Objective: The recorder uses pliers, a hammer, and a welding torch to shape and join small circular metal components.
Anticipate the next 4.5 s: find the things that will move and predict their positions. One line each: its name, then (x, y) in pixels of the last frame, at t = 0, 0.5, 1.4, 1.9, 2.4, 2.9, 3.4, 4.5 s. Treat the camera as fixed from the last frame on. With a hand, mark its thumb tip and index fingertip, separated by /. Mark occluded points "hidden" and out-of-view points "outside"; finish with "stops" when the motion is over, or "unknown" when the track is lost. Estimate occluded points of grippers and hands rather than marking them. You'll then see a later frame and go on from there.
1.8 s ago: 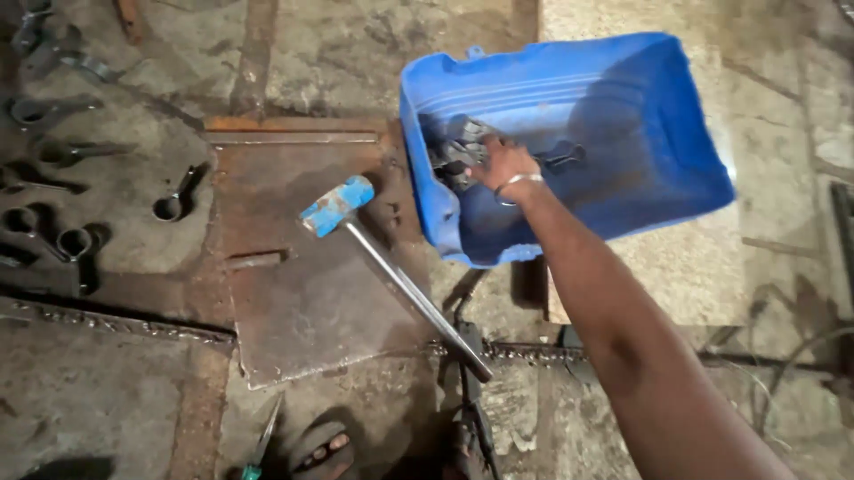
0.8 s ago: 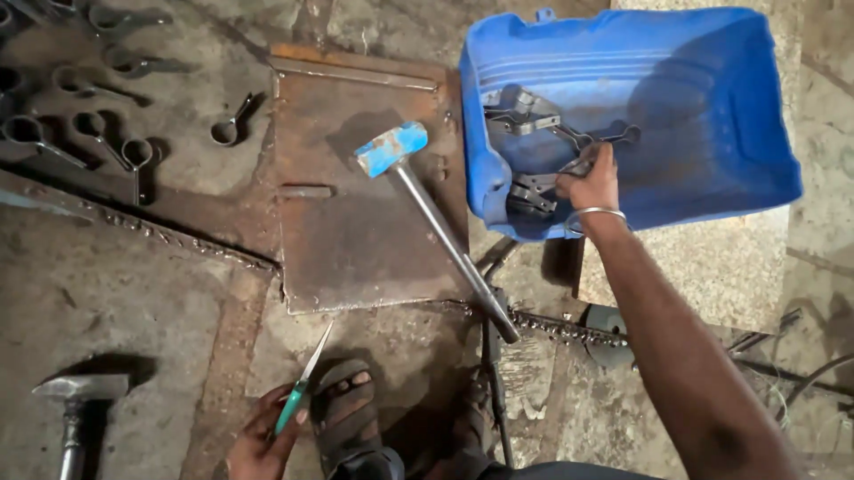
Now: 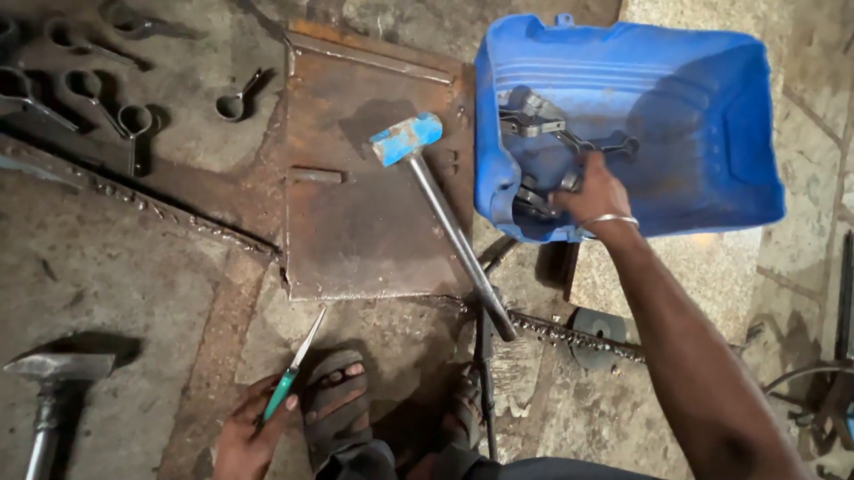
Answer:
green-handled long-nose pliers: (291, 373) (321, 359) (270, 379) (270, 379) (270, 366) (288, 367) (329, 365) (316, 325)
metal loop clamp: (571, 180) (598, 157) (458, 301) (345, 322) (373, 264) (352, 229) stops
left hand: (291, 404)/(286, 389) (323, 391)/(312, 368) (436, 306)/(443, 286) (296, 297)/(346, 279) (294, 379)/(264, 359) (293, 410)/(280, 395) (322, 413)/(335, 419) (290, 363)/(308, 356)
right hand: (555, 200)/(579, 161) (583, 181)/(597, 159) (446, 335)/(445, 283) (518, 174)/(544, 155) (339, 275)/(354, 242) (373, 296)/(390, 277) (343, 398)/(341, 396) (325, 363)/(328, 360)

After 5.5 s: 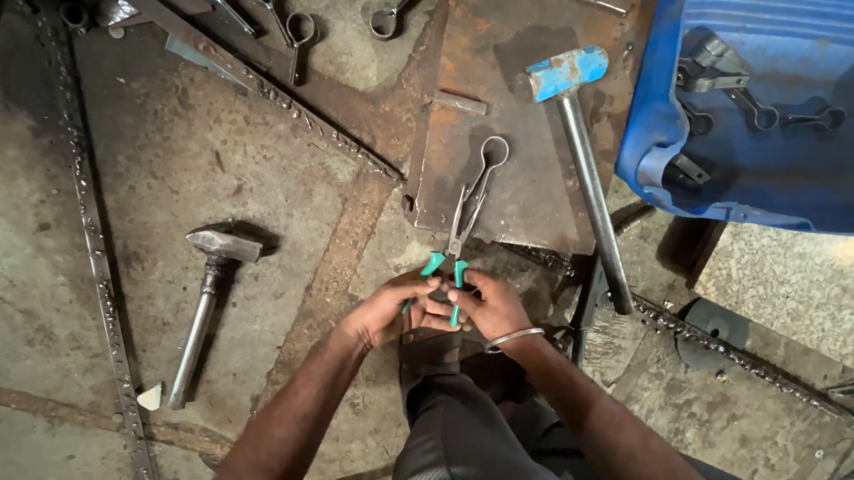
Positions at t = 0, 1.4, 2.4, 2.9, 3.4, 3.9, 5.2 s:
green-handled long-nose pliers: (451, 257) (473, 272) (468, 259) (476, 259) (484, 267) (473, 263) (471, 279)
blue-headed sledgehammer: (583, 153) (579, 166) (626, 260) (558, 228) (612, 197) (769, 289) (565, 130)
metal loop clamp: (490, 163) (485, 169) (487, 158) (493, 161) (493, 163) (500, 166) (484, 182)
left hand: (434, 281)/(454, 280) (475, 286)/(494, 294) (474, 267)/(484, 285) (482, 270)/(490, 289) (482, 277)/(494, 297) (480, 275)/(483, 294) (474, 292)/(480, 310)
right hand: (452, 293)/(453, 285) (573, 225)/(610, 203) (592, 283)/(588, 256) (572, 263)/(579, 271) (593, 245)/(616, 251) (665, 319)/(633, 284) (576, 292)/(627, 283)

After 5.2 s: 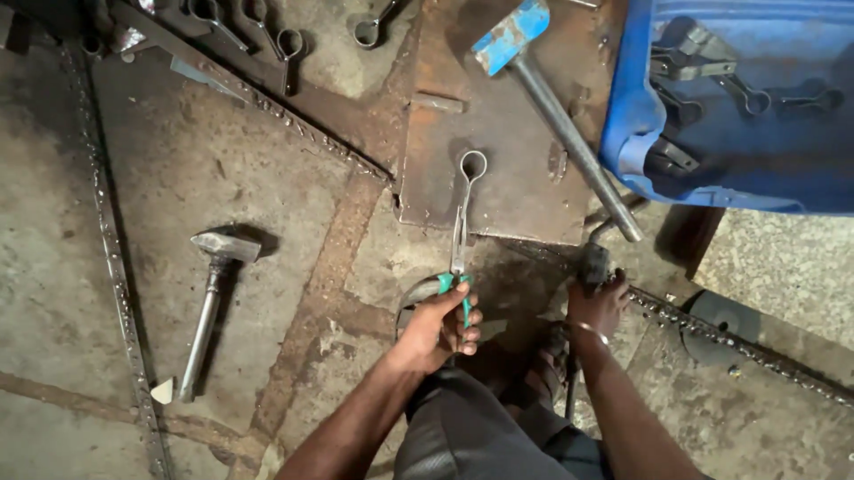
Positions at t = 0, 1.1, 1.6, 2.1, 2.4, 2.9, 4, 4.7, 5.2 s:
green-handled long-nose pliers: (456, 272) (445, 292) (444, 293) (445, 293) (445, 295) (443, 293) (447, 292) (385, 259) (391, 262)
welding torch: (592, 267) (541, 277) (533, 274) (535, 277) (536, 278) (534, 277) (551, 257) (525, 249) (525, 249)
metal loop clamp: (471, 175) (468, 193) (470, 192) (469, 193) (468, 193) (467, 191) (473, 193) (441, 165) (451, 179)
left hand: (463, 285)/(469, 304) (451, 305)/(457, 322) (452, 306)/(456, 325) (452, 308)/(457, 325) (451, 309)/(456, 323) (450, 307)/(456, 324) (453, 308)/(457, 324) (392, 273)/(378, 269) (397, 287)/(372, 268)
right hand: (572, 284)/(622, 274) (567, 300)/(569, 333) (557, 299)/(552, 326) (557, 301)/(565, 339) (559, 302)/(564, 337) (557, 300)/(559, 334) (541, 280)/(569, 264) (515, 244)/(565, 207) (448, 300)/(465, 274)

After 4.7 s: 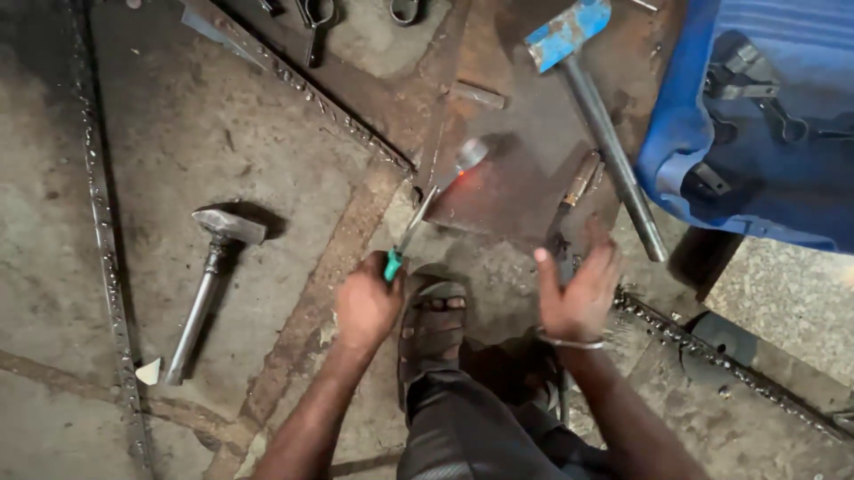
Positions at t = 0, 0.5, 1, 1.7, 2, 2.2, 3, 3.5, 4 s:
green-handled long-nose pliers: (399, 252) (405, 256) (443, 271) (457, 267) (458, 266) (458, 267) (466, 274) (454, 290) (455, 294)
welding torch: (556, 251) (556, 251) (556, 251) (556, 251) (556, 251) (556, 251) (556, 251) (582, 286) (557, 290)
metal loop clamp: (466, 161) (475, 177) (482, 169) (488, 164) (487, 165) (486, 166) (485, 171) (481, 194) (484, 197)
left hand: (406, 267)/(391, 262) (410, 282)/(385, 261) (440, 301)/(422, 272) (447, 281)/(462, 276) (454, 279)/(466, 279) (459, 281)/(472, 291) (473, 286)/(479, 305) (462, 305)/(464, 318) (462, 308)/(461, 324)
right hand: (539, 250)/(596, 218) (461, 299)/(478, 274) (452, 286)/(443, 289) (467, 282)/(458, 283) (471, 285)/(466, 282) (472, 286)/(467, 282) (571, 260)/(612, 244) (577, 336)/(585, 315) (580, 327)/(578, 354)

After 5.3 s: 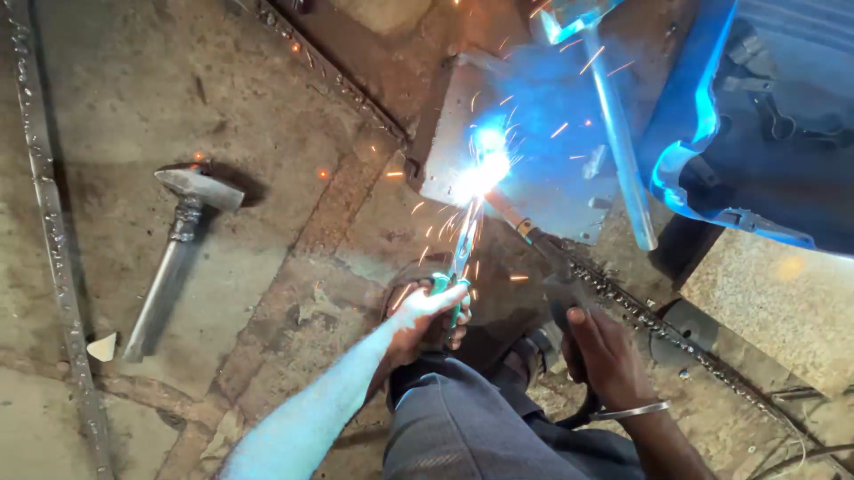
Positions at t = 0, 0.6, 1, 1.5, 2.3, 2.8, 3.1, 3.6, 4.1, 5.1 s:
green-handled long-nose pliers: (454, 273) (453, 274) (453, 273) (454, 271) (396, 125) (360, 123) (376, 253) (366, 244) (391, 250) (446, 267)
welding torch: (560, 280) (559, 277) (560, 278) (602, 275) (583, 294) (615, 286) stops
metal loop clamp: (488, 171) (487, 171) (487, 172) (489, 171) outside outside outside outside outside hidden
metal loop clamp: (702, 176) (702, 176) (702, 176) (702, 176) (702, 176) (702, 176) (702, 176) (702, 176) (627, 168) (495, 154)
left hand: (461, 290)/(463, 305) (460, 288)/(462, 303) (462, 288)/(462, 305) (462, 287)/(463, 302) (412, 137)/(411, 150) (373, 142)/(375, 141) (383, 265)/(384, 263) (373, 269)/(376, 265) (392, 281)/(392, 273) (439, 302)/(447, 282)
right hand: (575, 309)/(571, 344) (575, 308)/(566, 333) (576, 310)/(568, 336) (608, 308)/(588, 314) (559, 311)/(588, 308) (590, 359)/(587, 294) unknown

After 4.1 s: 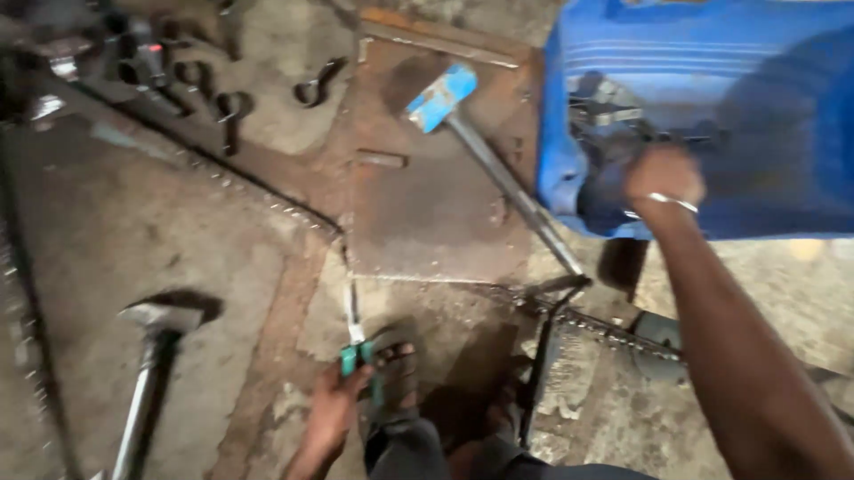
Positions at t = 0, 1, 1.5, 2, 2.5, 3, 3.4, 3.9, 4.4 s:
green-handled long-nose pliers: (356, 343) (403, 345) (404, 351) (395, 338) (392, 341) (414, 343) (423, 357) (417, 346) (416, 336)
blue-headed sledgehammer: (487, 160) (487, 160) (487, 160) (487, 160) (487, 160) (487, 160) (478, 171) (507, 295) (489, 274)
metal loop clamp: (522, 208) (409, 238) (411, 241) (407, 241) (408, 242) (406, 241) (414, 255) (408, 249) (415, 239)
left hand: (362, 372)/(362, 365) (401, 381)/(409, 360) (399, 388)/(411, 368) (388, 370)/(401, 348) (389, 372)/(412, 349) (425, 360)/(432, 367) (429, 364)/(440, 381) (425, 352)/(436, 366) (432, 350)/(442, 364)
right hand: (620, 169)/(633, 170) (398, 251)/(410, 252) (398, 250)/(408, 251) (397, 252)/(407, 255) (398, 253)/(407, 254) (398, 256)/(413, 257) (488, 198)/(512, 173) (523, 332)/(526, 344) (500, 306)/(513, 317)

